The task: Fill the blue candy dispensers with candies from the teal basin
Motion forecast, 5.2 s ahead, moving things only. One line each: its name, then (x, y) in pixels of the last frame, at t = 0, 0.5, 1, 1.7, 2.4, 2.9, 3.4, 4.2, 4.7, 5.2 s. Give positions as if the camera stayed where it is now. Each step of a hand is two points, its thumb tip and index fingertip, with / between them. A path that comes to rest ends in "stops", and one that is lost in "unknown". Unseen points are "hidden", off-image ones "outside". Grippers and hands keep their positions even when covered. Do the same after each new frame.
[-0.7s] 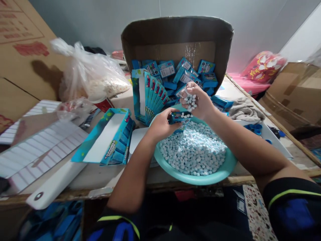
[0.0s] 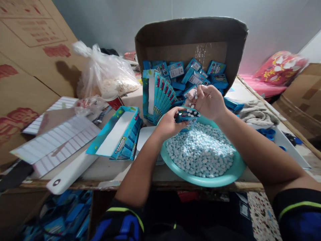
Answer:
blue candy dispenser: (185, 117) (184, 116) (180, 112) (179, 110) (171, 104) (176, 107) (177, 112) (188, 122) (185, 119) (181, 115)
handful of pale blue candies: (192, 101) (191, 109) hidden hidden hidden hidden hidden hidden hidden hidden
handful of pale blue candies: hidden hidden hidden hidden hidden hidden (183, 135) (196, 106) (191, 111) hidden
left hand: (189, 123)/(187, 111) (188, 119)/(185, 108) (184, 115)/(179, 103) (184, 113)/(177, 102) (175, 108)/(166, 97) (177, 106)/(168, 95) (181, 112)/(175, 102) (191, 126)/(188, 114) (189, 123)/(186, 111) (185, 116)/(180, 105)
right hand: (200, 86)/(200, 97) (192, 92)/(188, 105) (193, 89)/(188, 104) (187, 94)/(184, 104) (178, 106)/(180, 111) (177, 159)/(172, 144) (179, 146)/(180, 143) (195, 92)/(195, 96) (191, 93)/(190, 103) (187, 97)/(185, 111)

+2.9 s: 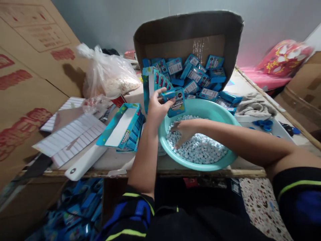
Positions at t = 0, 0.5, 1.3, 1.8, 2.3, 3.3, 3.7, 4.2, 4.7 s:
blue candy dispenser: (175, 102) (176, 107) (186, 116) (184, 113) (179, 110) (177, 109) (178, 109) (178, 108) (175, 104)
handful of pale blue candies: hidden (181, 128) (192, 100) (187, 105) hidden hidden hidden hidden hidden
left hand: (175, 101)/(167, 92) (180, 107)/(174, 98) (188, 119)/(186, 108) (186, 116)/(184, 106) (183, 110)/(178, 100) (182, 110)/(176, 100) (182, 109)/(175, 99) (181, 109)/(175, 99) (177, 103)/(169, 93)
right hand: (177, 150)/(172, 137) (178, 137)/(179, 135) (190, 87)/(191, 91) (186, 87)/(186, 98) (182, 92)/(182, 105) (183, 91)/(181, 104) (181, 95)/(181, 98) (183, 88)/(183, 92) (184, 108)/(185, 110)

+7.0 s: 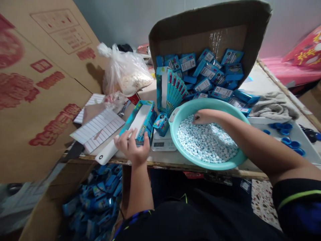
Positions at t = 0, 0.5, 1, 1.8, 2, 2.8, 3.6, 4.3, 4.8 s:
blue candy dispenser: (161, 125) (161, 122) (184, 107) (158, 118) (159, 120) (159, 118) (159, 118) (164, 119) (167, 115)
left hand: (148, 134)/(141, 131) (164, 126)/(152, 116) (183, 114)/(193, 110) (162, 123)/(152, 116) (163, 126)/(152, 117) (125, 123)/(112, 113) (155, 124)/(151, 118) (166, 123)/(167, 111) (167, 124)/(178, 111)
right hand: (193, 124)/(198, 124) (190, 114)/(196, 117) (191, 101)/(190, 105) (189, 127)/(190, 125) (190, 133)/(189, 127) (192, 129)/(190, 127) (192, 130)/(190, 126) (191, 128)/(189, 125) (191, 127)/(189, 125)

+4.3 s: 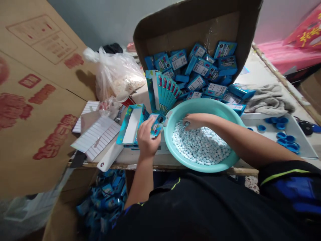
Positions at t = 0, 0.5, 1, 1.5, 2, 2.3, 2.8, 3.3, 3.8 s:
left hand: (159, 128)/(159, 117) (160, 129)/(170, 116) (158, 128)/(152, 118) (120, 128)/(114, 120) (126, 132)/(119, 126) (123, 136)/(113, 130) (110, 154)/(97, 154) (112, 154)/(109, 151) (112, 154)/(114, 151)
right hand: (186, 130)/(184, 126) (185, 128)/(184, 126) (186, 130)/(185, 126) (189, 131)/(186, 126) (189, 131)/(187, 127) (190, 129)/(188, 127) (184, 124)/(183, 126) (154, 122)/(152, 123) (155, 121)/(154, 125)

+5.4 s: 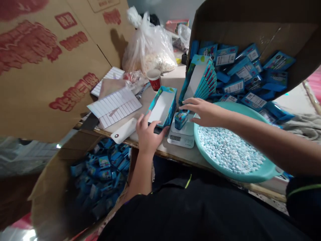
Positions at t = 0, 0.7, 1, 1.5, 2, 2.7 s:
blue candy dispenser: (181, 118) (165, 86) (161, 84) (163, 87) (168, 82) (168, 82)
blue candy dispenser: (234, 88) (234, 88) (234, 88) (234, 88) (234, 88) (238, 106)
left hand: (166, 127)/(160, 124) (163, 128)/(159, 128) (163, 128)/(159, 129) (162, 127)/(157, 126) (177, 151)/(180, 150) (233, 135)/(222, 104)
right hand: (190, 119)/(178, 111) (164, 86)/(164, 79) (159, 83)/(161, 78) (159, 88)/(161, 80) unknown

